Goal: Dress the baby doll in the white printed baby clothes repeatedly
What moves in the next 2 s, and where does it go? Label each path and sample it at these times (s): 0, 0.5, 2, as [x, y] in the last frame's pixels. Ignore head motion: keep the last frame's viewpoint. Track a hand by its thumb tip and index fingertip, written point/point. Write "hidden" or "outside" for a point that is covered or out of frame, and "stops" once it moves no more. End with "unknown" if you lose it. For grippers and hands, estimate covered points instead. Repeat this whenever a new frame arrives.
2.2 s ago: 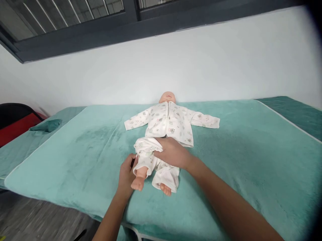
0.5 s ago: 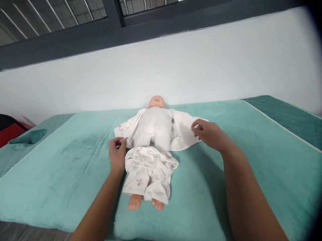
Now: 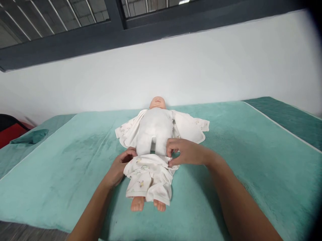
white printed baby pants: [150, 177] [160, 164] [160, 159]
left hand: [138, 161]/[135, 160] [140, 131]/[137, 133] [142, 124]/[142, 131]
right hand: [170, 164]/[171, 160] [174, 131]/[174, 132] [167, 120]/[170, 123]

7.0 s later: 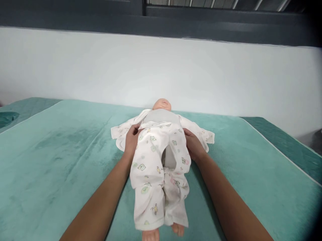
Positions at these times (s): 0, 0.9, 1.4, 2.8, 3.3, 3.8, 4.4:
white printed baby pants: [159, 171] [159, 166] [162, 165] [162, 163] [162, 164] [166, 168] [165, 171]
baby doll: [161, 146] [161, 143] [164, 141] [161, 141] stops
left hand: [144, 129]/[144, 127] [147, 121]/[148, 121] [150, 114]/[148, 117] [143, 132]/[145, 128] [138, 209]/[140, 199] [130, 235]/[133, 226] [134, 158]/[136, 154]
right hand: [178, 132]/[177, 132] [178, 122]/[176, 123] [171, 124]/[170, 118] [182, 132]/[180, 129] [189, 199]/[188, 195] [209, 235]/[206, 239] [199, 157]/[196, 156]

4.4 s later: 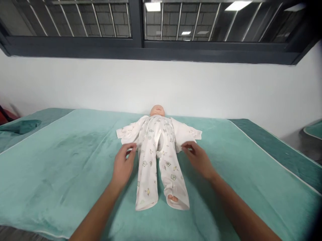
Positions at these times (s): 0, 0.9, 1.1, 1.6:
left hand: [135, 147]/[137, 146] [168, 126]/[167, 124] [170, 125]/[168, 123] [167, 119]/[167, 116]
right hand: [184, 146]/[183, 147] [172, 132]/[170, 132] [172, 131]/[171, 131] [173, 126]/[172, 127]

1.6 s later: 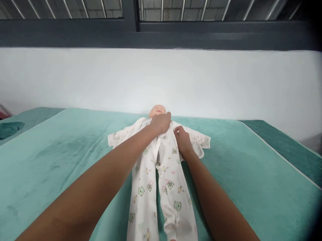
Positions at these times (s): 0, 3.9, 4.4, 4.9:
baby doll: [159, 146] [154, 147] [153, 150] [155, 157]
right hand: [175, 131]/[174, 132] [167, 137]/[166, 132] [174, 151]/[175, 142] outside

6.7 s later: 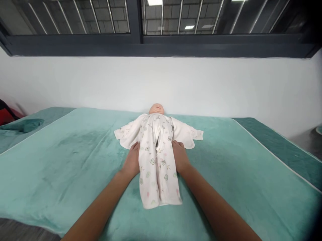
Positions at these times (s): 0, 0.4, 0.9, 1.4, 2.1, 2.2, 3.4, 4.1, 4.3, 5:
white printed baby pants: [158, 159] [160, 161] [159, 184] stops
white printed baby shirt: [178, 131] [178, 131] [180, 136] [179, 134] [162, 137] [159, 138] [157, 137] [159, 140] [159, 140] [158, 146]
left hand: [148, 155]/[152, 144] [144, 154]/[145, 151] [135, 153]/[140, 154] [126, 144]/[125, 141] [130, 145]/[127, 141] [130, 144]/[130, 140] [132, 157]/[135, 157] [117, 137]/[118, 131] [111, 137]/[114, 131] [153, 115]/[153, 117]
right hand: [167, 149]/[166, 149] [172, 157]/[170, 158] [187, 154]/[185, 154] [190, 135]/[191, 138] [159, 118]/[159, 117] [156, 122]/[155, 117] [176, 152]/[179, 151] [182, 123]/[182, 122] [185, 121]/[184, 121] [159, 116]/[160, 120]

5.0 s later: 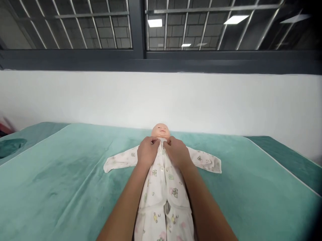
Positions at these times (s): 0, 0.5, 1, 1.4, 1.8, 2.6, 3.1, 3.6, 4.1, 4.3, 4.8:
left hand: [158, 140]/[159, 142] [162, 137]/[163, 140] [165, 141]/[163, 135] [163, 141]/[163, 136] [161, 143]/[162, 141] [164, 156]/[164, 157] [164, 155]/[165, 154] [165, 156]/[164, 152] [165, 171]/[165, 171] [166, 175]/[164, 176] [167, 171]/[168, 174]
right hand: [166, 141]/[168, 146] [166, 137]/[165, 142] [165, 140]/[164, 142] [163, 145]/[164, 143] [162, 154]/[163, 145] [171, 156]/[170, 157] [167, 161]/[166, 156] [165, 164]/[166, 153] [174, 178]/[184, 184] [173, 173]/[180, 181] [171, 168]/[171, 175]

